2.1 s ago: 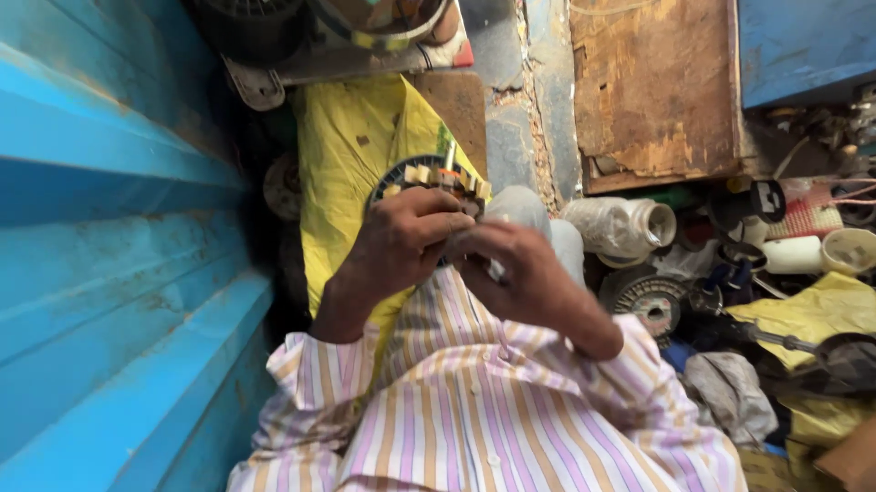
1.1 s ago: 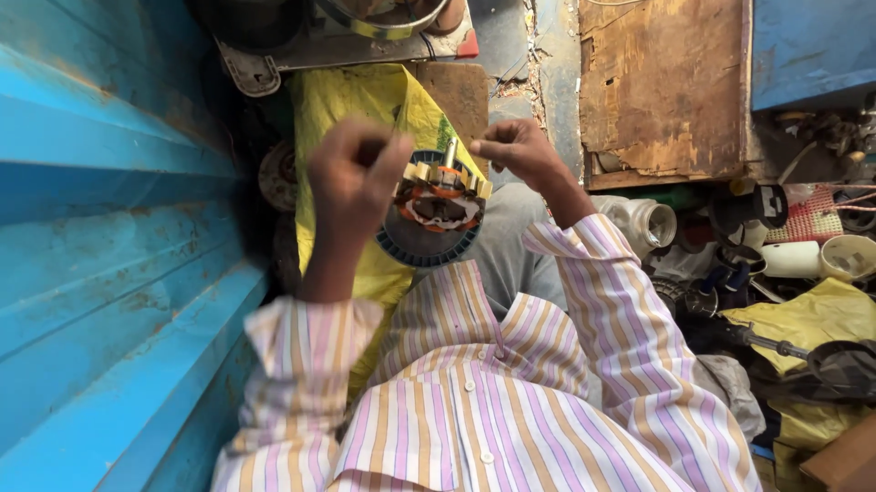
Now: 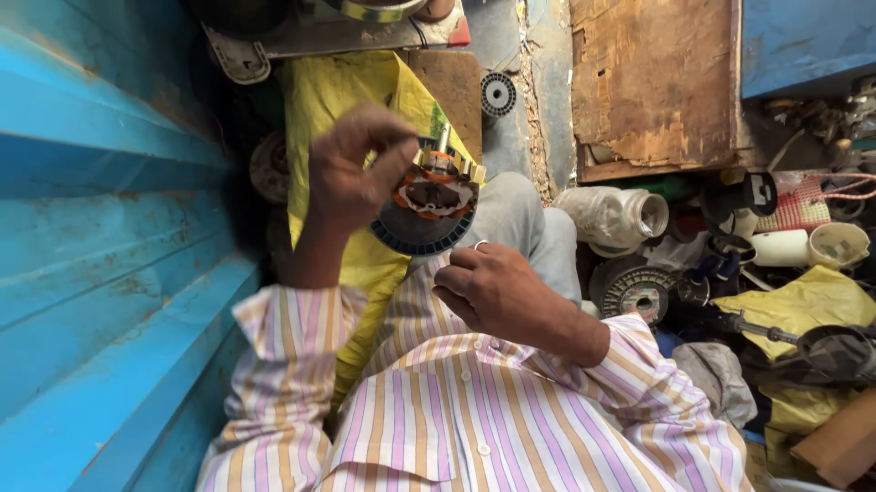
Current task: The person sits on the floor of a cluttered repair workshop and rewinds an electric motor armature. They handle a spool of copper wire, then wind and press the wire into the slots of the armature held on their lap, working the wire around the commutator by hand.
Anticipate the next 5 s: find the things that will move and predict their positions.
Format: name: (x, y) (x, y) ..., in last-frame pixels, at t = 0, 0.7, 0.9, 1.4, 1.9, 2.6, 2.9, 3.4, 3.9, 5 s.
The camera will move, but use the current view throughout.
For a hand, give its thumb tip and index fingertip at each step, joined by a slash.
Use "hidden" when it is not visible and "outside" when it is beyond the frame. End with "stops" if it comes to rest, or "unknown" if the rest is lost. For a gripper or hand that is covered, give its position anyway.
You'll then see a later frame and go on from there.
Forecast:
motor armature with copper windings: (435, 186) (430, 187) (432, 185) (434, 186) (434, 182) (431, 186) (431, 182) (426, 162) (433, 182) (450, 222)
left hand: (413, 143)/(407, 134) (433, 134)/(421, 129) (432, 130)/(431, 124) (421, 122)/(423, 121) (427, 194)/(414, 194) (435, 141)/(433, 133) (437, 154)/(436, 144) (461, 220)/(454, 214) (415, 188)/(406, 189) (437, 202)/(441, 187)
right hand: (436, 294)/(449, 289) (492, 80)/(500, 82) (476, 129)/(485, 131) (452, 250)/(455, 253) (427, 131)/(428, 124) (466, 156)/(473, 158) (458, 204)/(465, 202) (450, 198)/(449, 200) (446, 119)/(453, 120) (662, 216)/(722, 189)

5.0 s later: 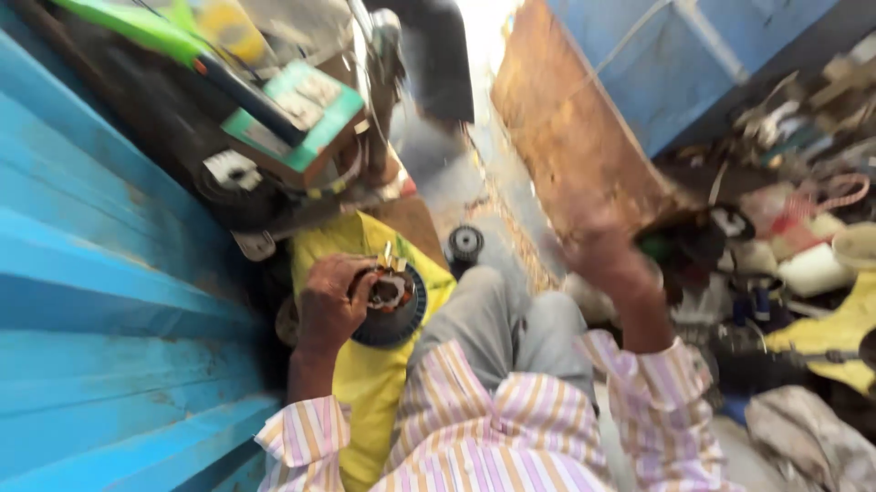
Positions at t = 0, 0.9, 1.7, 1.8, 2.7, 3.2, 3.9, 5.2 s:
motor armature with copper windings: (387, 287) (381, 275) (396, 275) (398, 270) (379, 262) (374, 265) (374, 270) (370, 257)
large dark blue plastic spool: (390, 317) (390, 317) (400, 309) (402, 305) (377, 288) (384, 301) (296, 236) (296, 236)
left hand: (374, 275)/(370, 263) (354, 258)/(363, 241) (369, 256)/(367, 255) (371, 262)/(367, 262) (358, 263)/(361, 243) (340, 256)/(329, 236) (326, 245)/(320, 241) (375, 237)/(374, 233)
right hand: (552, 237)/(574, 202) (565, 345)/(571, 318) (419, 292)/(416, 291) (418, 288)/(414, 288) (428, 303)/(424, 300) (439, 306)/(442, 296) (388, 258)/(381, 263) (414, 319)/(400, 307)

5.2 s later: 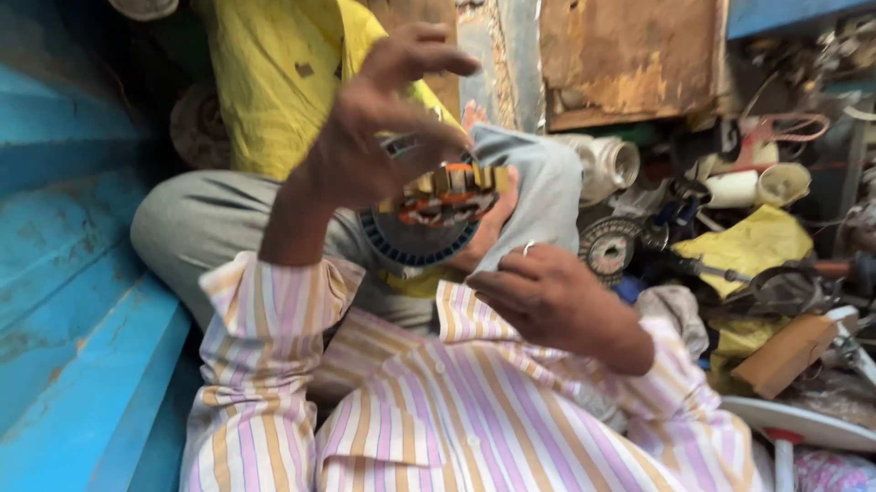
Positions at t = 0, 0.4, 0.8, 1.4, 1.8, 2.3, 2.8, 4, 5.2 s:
left hand: (462, 162)/(461, 154) (462, 242)/(446, 234) (453, 228)/(438, 226) (456, 148)/(444, 139) (461, 168)/(459, 154) (461, 168)/(465, 154) (436, 110)/(439, 100) (433, 132)/(401, 135) (426, 214)/(407, 217)
right hand: (483, 295)/(470, 277) (448, 175)/(457, 165) (438, 131)/(450, 116) (477, 147)/(493, 137) (474, 186)/(496, 182) (481, 204)/(486, 193) (469, 279)/(468, 258) (470, 80)/(477, 79) (437, 125)/(439, 122)

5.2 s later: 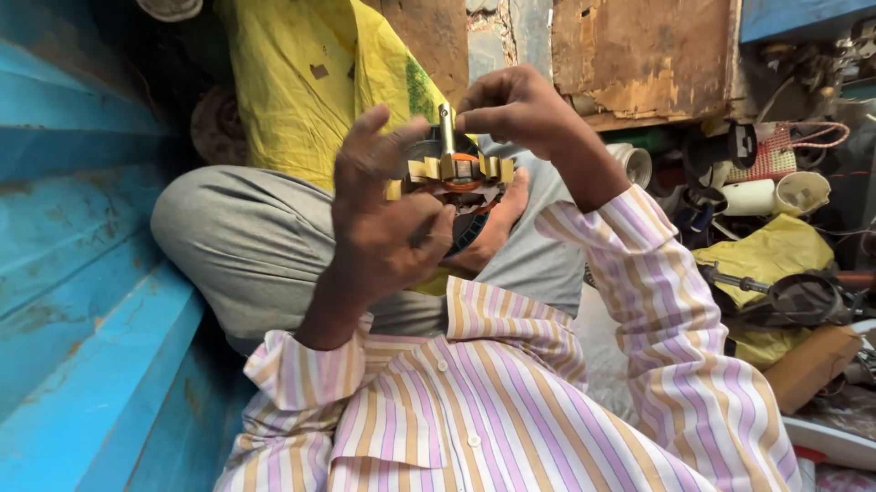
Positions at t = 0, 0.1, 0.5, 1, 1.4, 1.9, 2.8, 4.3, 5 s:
left hand: (449, 199)/(431, 202) (448, 168)/(430, 169) (470, 129)/(462, 120) (461, 142)/(459, 134) (493, 237)/(486, 226) (450, 199)/(438, 192) (475, 121)/(470, 115) (457, 99)/(436, 99) (490, 135)/(486, 127)
right hand: (462, 121)/(464, 119) (475, 111)/(477, 111) (498, 168)/(507, 163) (487, 199)/(500, 199) (490, 230)/(487, 221) (478, 145)/(484, 140) (507, 167)/(523, 174) (512, 62)/(518, 57) (496, 276)/(475, 242)

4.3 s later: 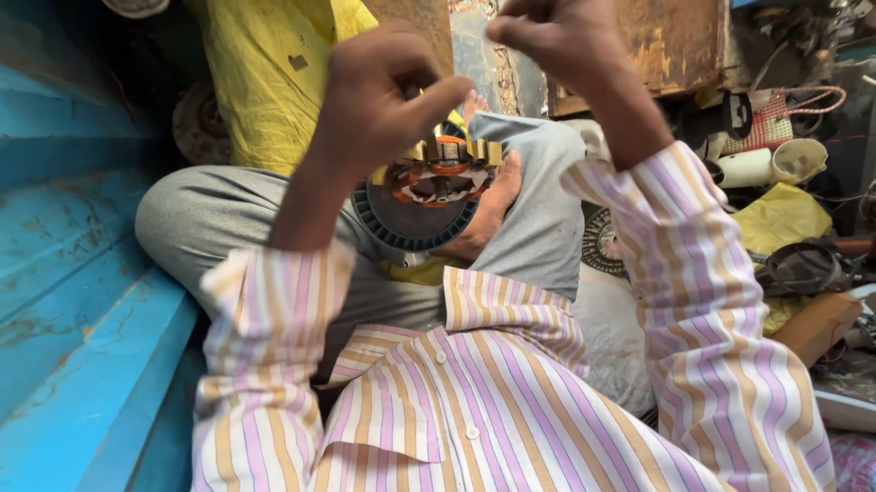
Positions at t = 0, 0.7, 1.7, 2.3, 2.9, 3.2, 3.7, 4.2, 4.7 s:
motor armature with copper windings: (442, 169) (442, 169) (448, 173) (453, 167) (438, 163) (433, 161) (435, 175) (428, 167) (424, 170)
left hand: (436, 82)/(414, 82) (473, 121)/(469, 113) (473, 112)/(454, 106) (443, 113)/(447, 81) (432, 182)/(411, 113) (436, 193)/(448, 181) (417, 190)/(406, 186) (360, 131)/(353, 142) (417, 114)/(411, 109)
right hand: (495, 36)/(502, 30) (485, 267)/(462, 233) (513, 66)/(526, 61) (462, 261)/(462, 231) (471, 286)/(453, 267) (453, 289)/(437, 268) (379, 134)/(383, 117) (426, 58)/(432, 54) (436, 140)/(457, 135)

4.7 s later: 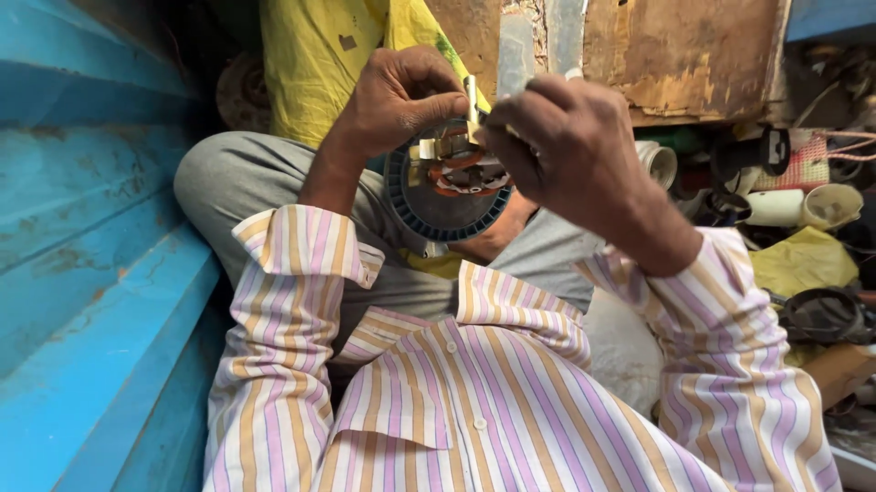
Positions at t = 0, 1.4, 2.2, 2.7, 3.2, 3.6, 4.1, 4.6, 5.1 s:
left hand: (464, 107)/(458, 101) (453, 195)/(446, 179) (438, 106)/(418, 110) (471, 127)/(470, 116) (431, 75)/(423, 66) (462, 200)/(452, 188) (444, 179)/(430, 184) (474, 94)/(466, 89) (470, 101)/(473, 90)
right hand: (482, 129)/(502, 128) (446, 111)/(458, 97) (483, 58)/(493, 47) (490, 206)/(495, 196) (502, 260)/(483, 232) (468, 155)/(469, 144) (456, 92)/(461, 84) (496, 83)/(512, 80) (499, 96)/(513, 102)

